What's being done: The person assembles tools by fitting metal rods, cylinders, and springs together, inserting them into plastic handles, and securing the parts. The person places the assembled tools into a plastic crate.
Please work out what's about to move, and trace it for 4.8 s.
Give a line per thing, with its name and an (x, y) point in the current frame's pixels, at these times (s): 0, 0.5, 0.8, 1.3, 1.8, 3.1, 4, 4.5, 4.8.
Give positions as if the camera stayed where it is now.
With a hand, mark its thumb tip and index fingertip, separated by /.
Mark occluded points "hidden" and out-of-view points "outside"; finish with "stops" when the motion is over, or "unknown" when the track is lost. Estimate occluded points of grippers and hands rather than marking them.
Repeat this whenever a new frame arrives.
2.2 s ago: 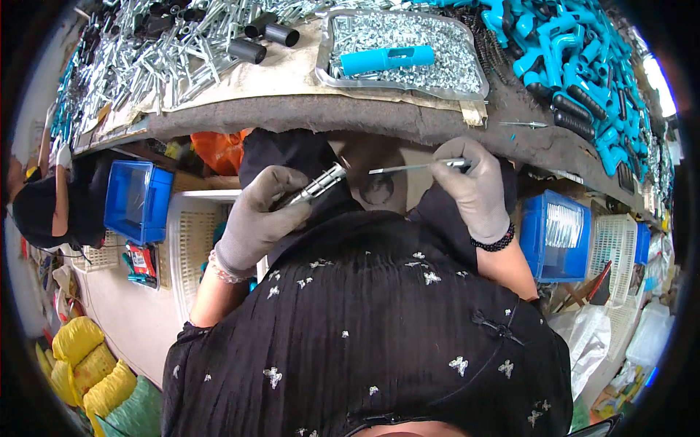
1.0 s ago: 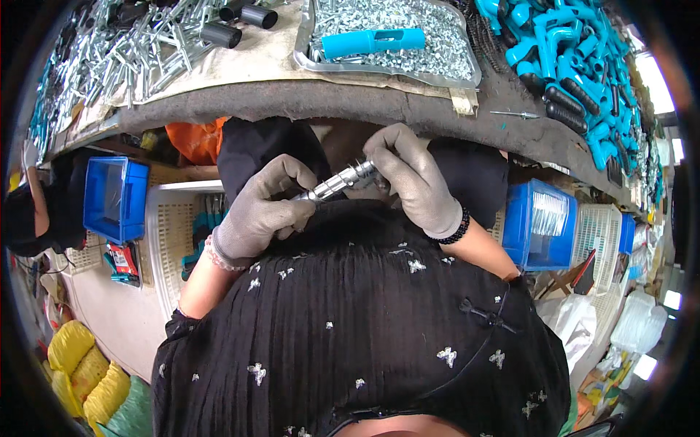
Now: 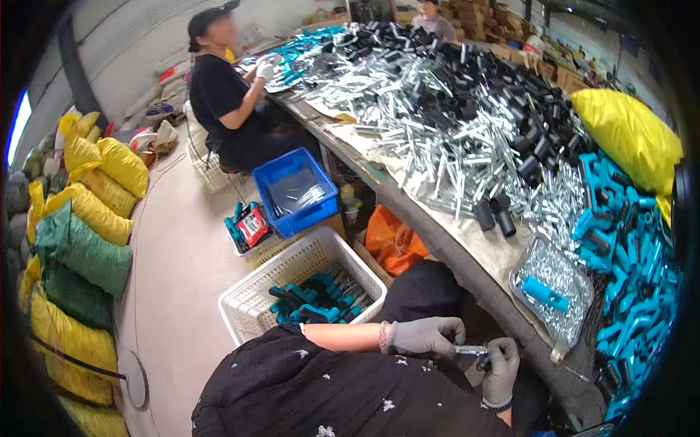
teal plastic tube housing: (545, 294) (545, 294) (545, 294) (545, 294) (541, 291) (550, 334) (517, 380) (517, 369) (495, 366)
left hand: (456, 354)/(461, 345) (454, 352)/(460, 342) (455, 353)/(461, 343) (455, 353)/(462, 344) (446, 348)/(452, 338) (448, 343)/(453, 336) (452, 351)/(456, 346) (452, 339)/(457, 339) (459, 351)/(460, 353)
right hand: (493, 345)/(491, 348) (494, 339)/(491, 344) (495, 340)/(492, 345) (500, 341)/(499, 339) (556, 286)/(559, 267) (557, 342)/(560, 330) (521, 389)/(529, 382) (530, 370)/(528, 366) (509, 362)/(508, 360)

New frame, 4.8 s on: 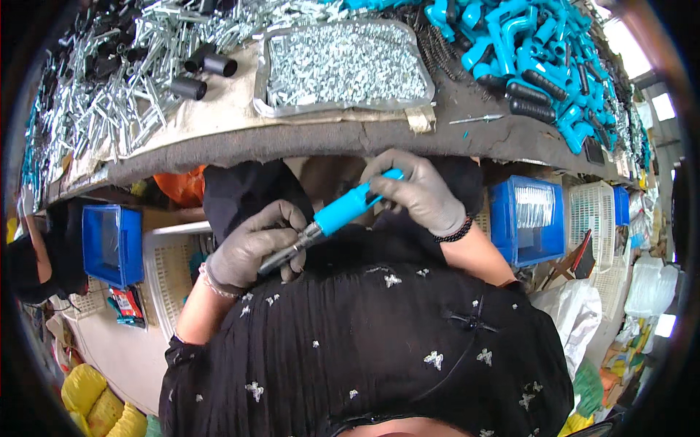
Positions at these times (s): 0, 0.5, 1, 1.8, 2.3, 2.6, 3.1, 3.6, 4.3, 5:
silver metal cylinder assembly: (303, 239) (288, 242) (277, 240) (252, 257) (259, 255) (259, 258) (265, 262) (267, 255) (269, 245) (261, 228)
teal plastic tube housing: (358, 201) (334, 212) (322, 210) (280, 198) (287, 196) (282, 208) (289, 211) (282, 221) (287, 174) (263, 146)
left hand: (292, 234)/(298, 231) (293, 216)/(301, 218) (282, 207)/(293, 204) (269, 209)/(285, 198) (276, 210)/(292, 196) (278, 212)/(291, 199) (287, 214)/(298, 206) (291, 224)/(303, 211) (265, 195)/(285, 166) (239, 157)/(271, 157)
right hand: (370, 183)/(369, 180) (337, 197)/(336, 195) (325, 197)/(324, 193) (291, 67)/(287, 61) (297, 57)/(305, 50) (278, 180)/(287, 171) (293, 181)/(303, 170) (295, 215)/(298, 207) (322, 70)/(311, 56) (349, 64)/(350, 61)

